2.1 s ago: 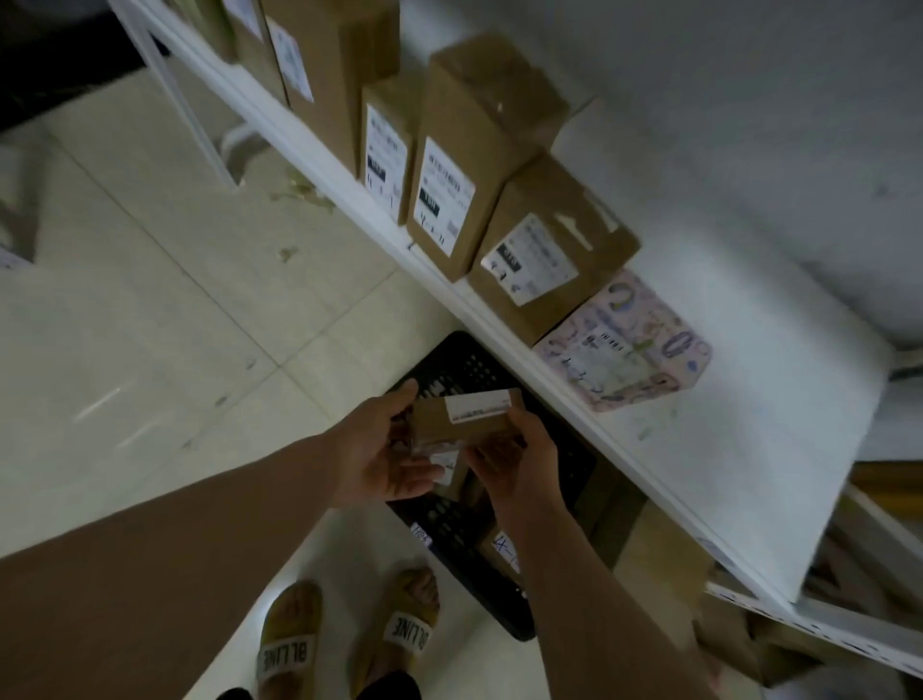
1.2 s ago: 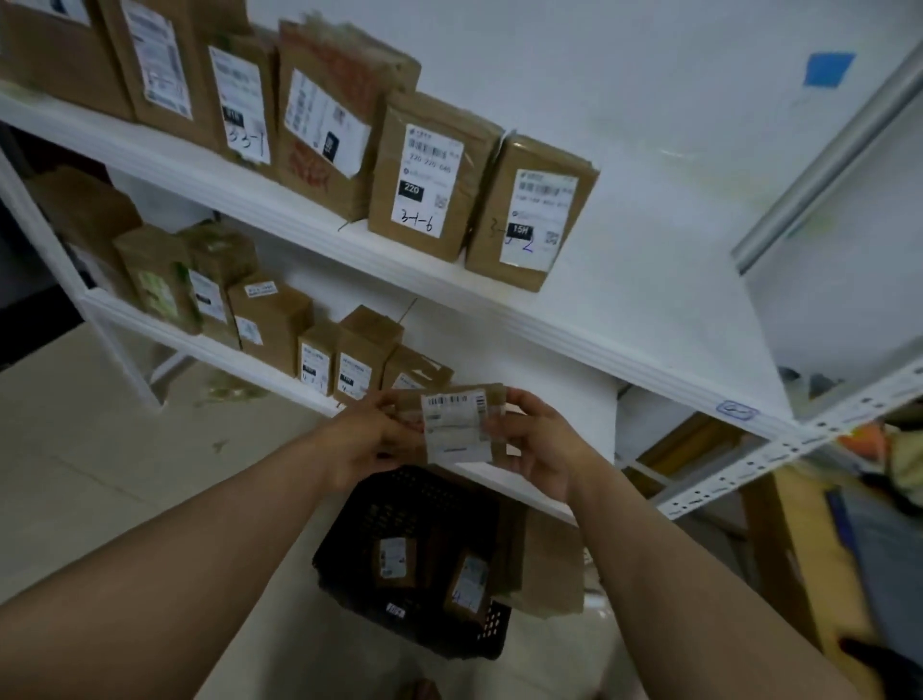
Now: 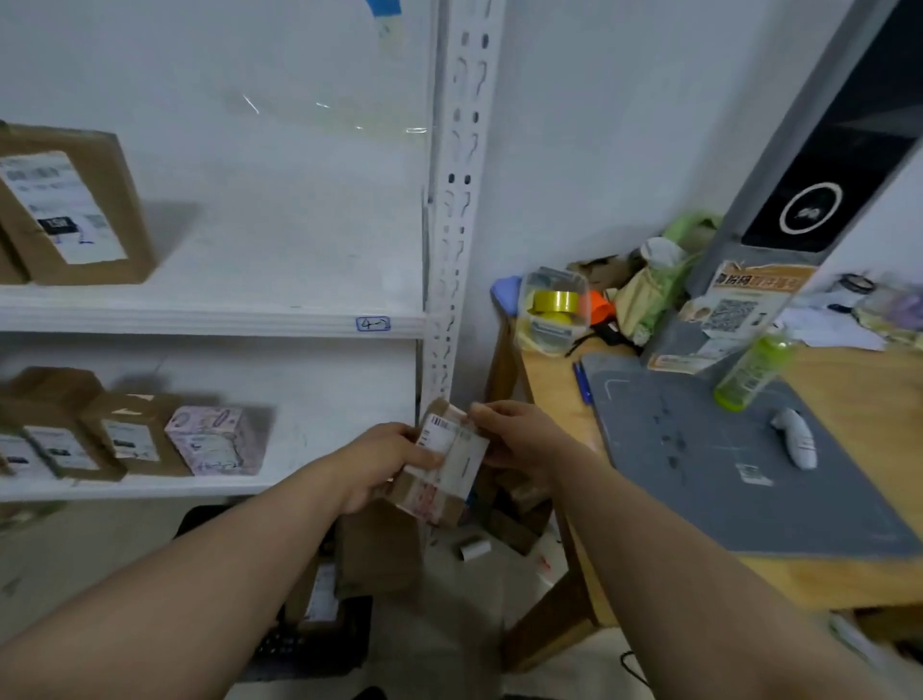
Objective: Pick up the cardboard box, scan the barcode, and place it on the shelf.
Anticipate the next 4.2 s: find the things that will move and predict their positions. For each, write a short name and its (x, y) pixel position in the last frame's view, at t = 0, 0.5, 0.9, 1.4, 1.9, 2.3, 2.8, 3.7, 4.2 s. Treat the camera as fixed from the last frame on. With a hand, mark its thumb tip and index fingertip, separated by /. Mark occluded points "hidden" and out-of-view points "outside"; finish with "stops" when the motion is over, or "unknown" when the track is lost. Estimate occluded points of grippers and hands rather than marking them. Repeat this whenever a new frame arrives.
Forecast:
small cardboard box with red-printed tape: (440, 463) (502, 480) (508, 485) (521, 513) (528, 475) (514, 476) (502, 461) (521, 462) (465, 432)
black corded barcode scanner: (610, 492) (609, 498) (598, 501) (552, 468) (576, 464) (563, 461) (556, 450) (573, 452) (558, 454)
left hand: (441, 461)/(440, 447) (497, 484)/(503, 467) (499, 490)/(511, 475) (519, 503)/(519, 480) (501, 494)/(504, 474) (491, 477)/(493, 440) (487, 446)/(499, 446) (525, 477)/(505, 459) (464, 460)/(438, 419)
right hand: (472, 409)/(467, 419) (611, 496)/(637, 489) (606, 517)/(606, 523) (543, 479)/(533, 472) (560, 472)/(553, 466) (551, 475)/(543, 470) (541, 453)/(534, 452) (547, 448)/(548, 452) (547, 466)/(546, 465)

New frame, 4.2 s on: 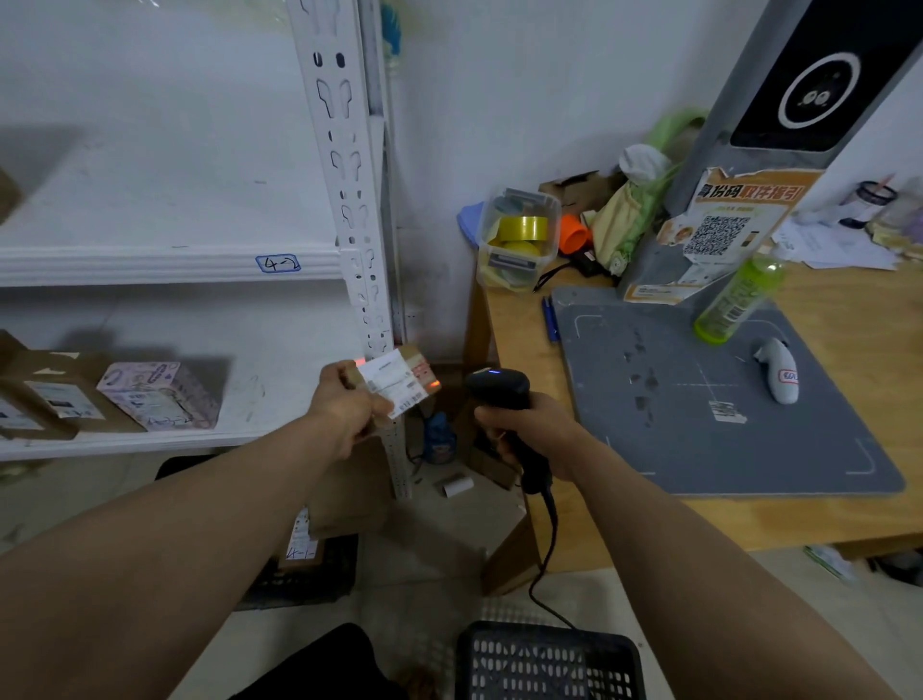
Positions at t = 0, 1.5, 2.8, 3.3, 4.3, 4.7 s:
small cardboard box with red-printed tape: (394, 382) (424, 393) (255, 306) hidden hidden hidden
black corded barcode scanner: (503, 401) (553, 416) hidden hidden hidden hidden
left hand: (390, 413)/(364, 369) (419, 424)/(397, 393) (249, 349)/(250, 304) unknown
right hand: (479, 417)/(482, 415) (538, 443)/(547, 431) (314, 330)/(317, 285) outside unknown

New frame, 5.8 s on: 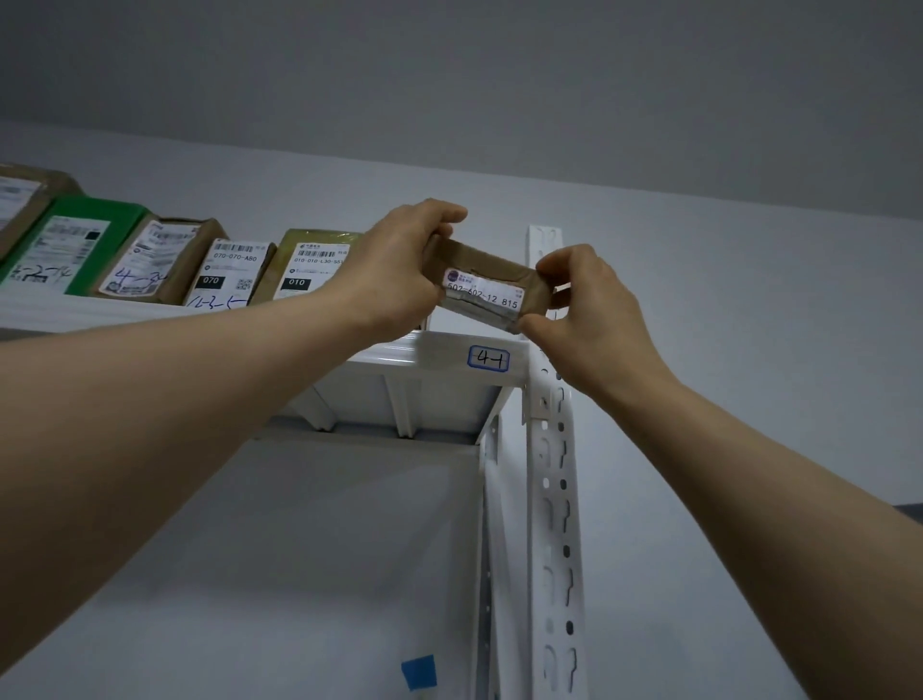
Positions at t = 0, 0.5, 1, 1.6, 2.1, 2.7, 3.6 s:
small cardboard box with red-printed tape: (486, 286) (495, 268) (472, 286) (463, 291) (462, 294) (463, 297) hidden
left hand: (439, 294)/(460, 208) (442, 297)/(436, 230) (440, 318)/(441, 283) (440, 336)/(447, 318) (437, 352)/(439, 344) (419, 373)/(432, 343) unknown
right hand: (525, 307)/(538, 264) (523, 301)/(528, 289) (494, 310)/(499, 304) (494, 318)/(494, 335) (490, 317)/(498, 335) (488, 343)/(485, 358) unknown

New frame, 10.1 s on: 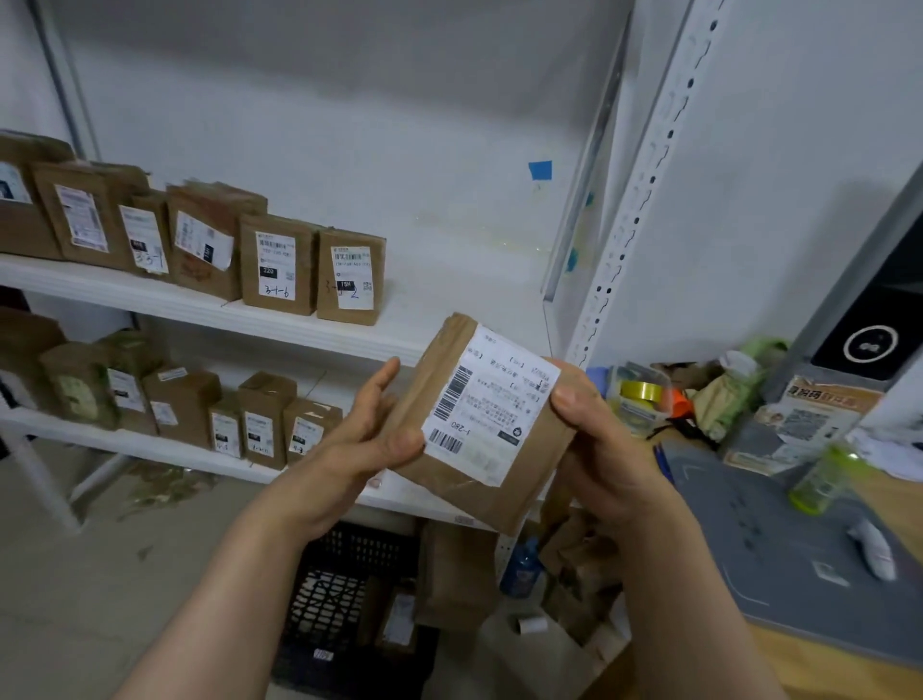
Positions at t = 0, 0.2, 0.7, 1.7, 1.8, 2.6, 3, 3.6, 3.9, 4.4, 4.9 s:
black corded barcode scanner: (689, 555) (689, 555) (689, 555) (686, 551) (686, 554) (672, 501) (672, 478) (676, 476) (680, 477) (686, 509) (690, 539)
square brown cardboard box with white labels: (483, 420) (499, 411) (542, 407) (638, 500) (631, 507) (582, 502) (567, 484) (569, 484) (573, 485) (595, 493) (612, 502)
left hand: (424, 445)/(407, 356) (455, 433)/(425, 349) (531, 399)/(478, 372) (642, 488)/(587, 453) (635, 495)/(579, 463) (587, 491)/(537, 465) (567, 471)/(522, 443) (571, 471)/(524, 441) (575, 473)/(529, 444) (601, 478)/(546, 460) (612, 487)/(567, 469)
right hand: (542, 400)/(522, 375) (557, 384)/(533, 365) (606, 404)/(571, 397) (694, 557)/(710, 557) (691, 570)/(711, 566) (676, 528)/(667, 499) (670, 493)/(669, 488) (667, 493)/(663, 489) (668, 497)/(663, 493) (680, 538)/(680, 521) (685, 566)/(699, 555)

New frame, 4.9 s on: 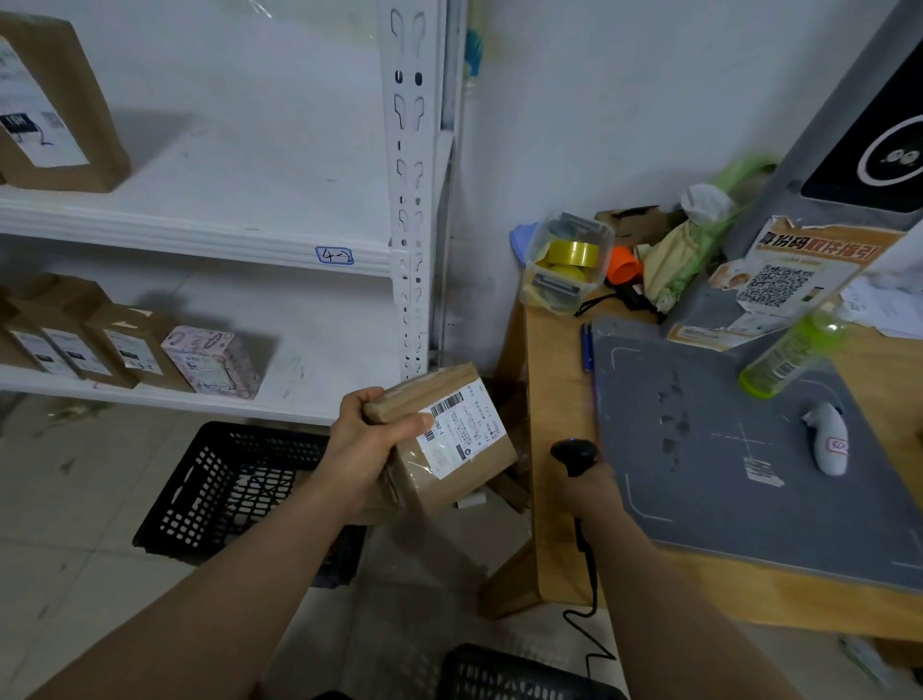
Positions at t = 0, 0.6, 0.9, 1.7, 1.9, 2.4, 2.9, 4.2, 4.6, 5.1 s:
black corded barcode scanner: (575, 459) (579, 551) hidden hidden hidden hidden hidden hidden hidden hidden
square brown cardboard box with white labels: (443, 437) (434, 419) (352, 374) (196, 150) (215, 155) (190, 136) (181, 132) (186, 152) hidden hidden
left hand: (433, 422)/(391, 392) (404, 404)/(370, 377) (296, 370)/(278, 349) (72, 149)/(65, 108) (88, 151)/(85, 117) (79, 169)/(84, 157) (70, 177)/(76, 166) (121, 487)/(126, 482) (135, 498)/(143, 490) (250, 509)/(261, 518)
right hand: (569, 489)/(596, 469) (529, 406)/(541, 402) (392, 342)/(391, 357) (148, 141)/(156, 66) (173, 146)/(182, 85) (150, 124)/(160, 75) (138, 128)/(157, 56) (228, 472)/(236, 471) (250, 488)/(253, 491) (293, 479)/(304, 468)

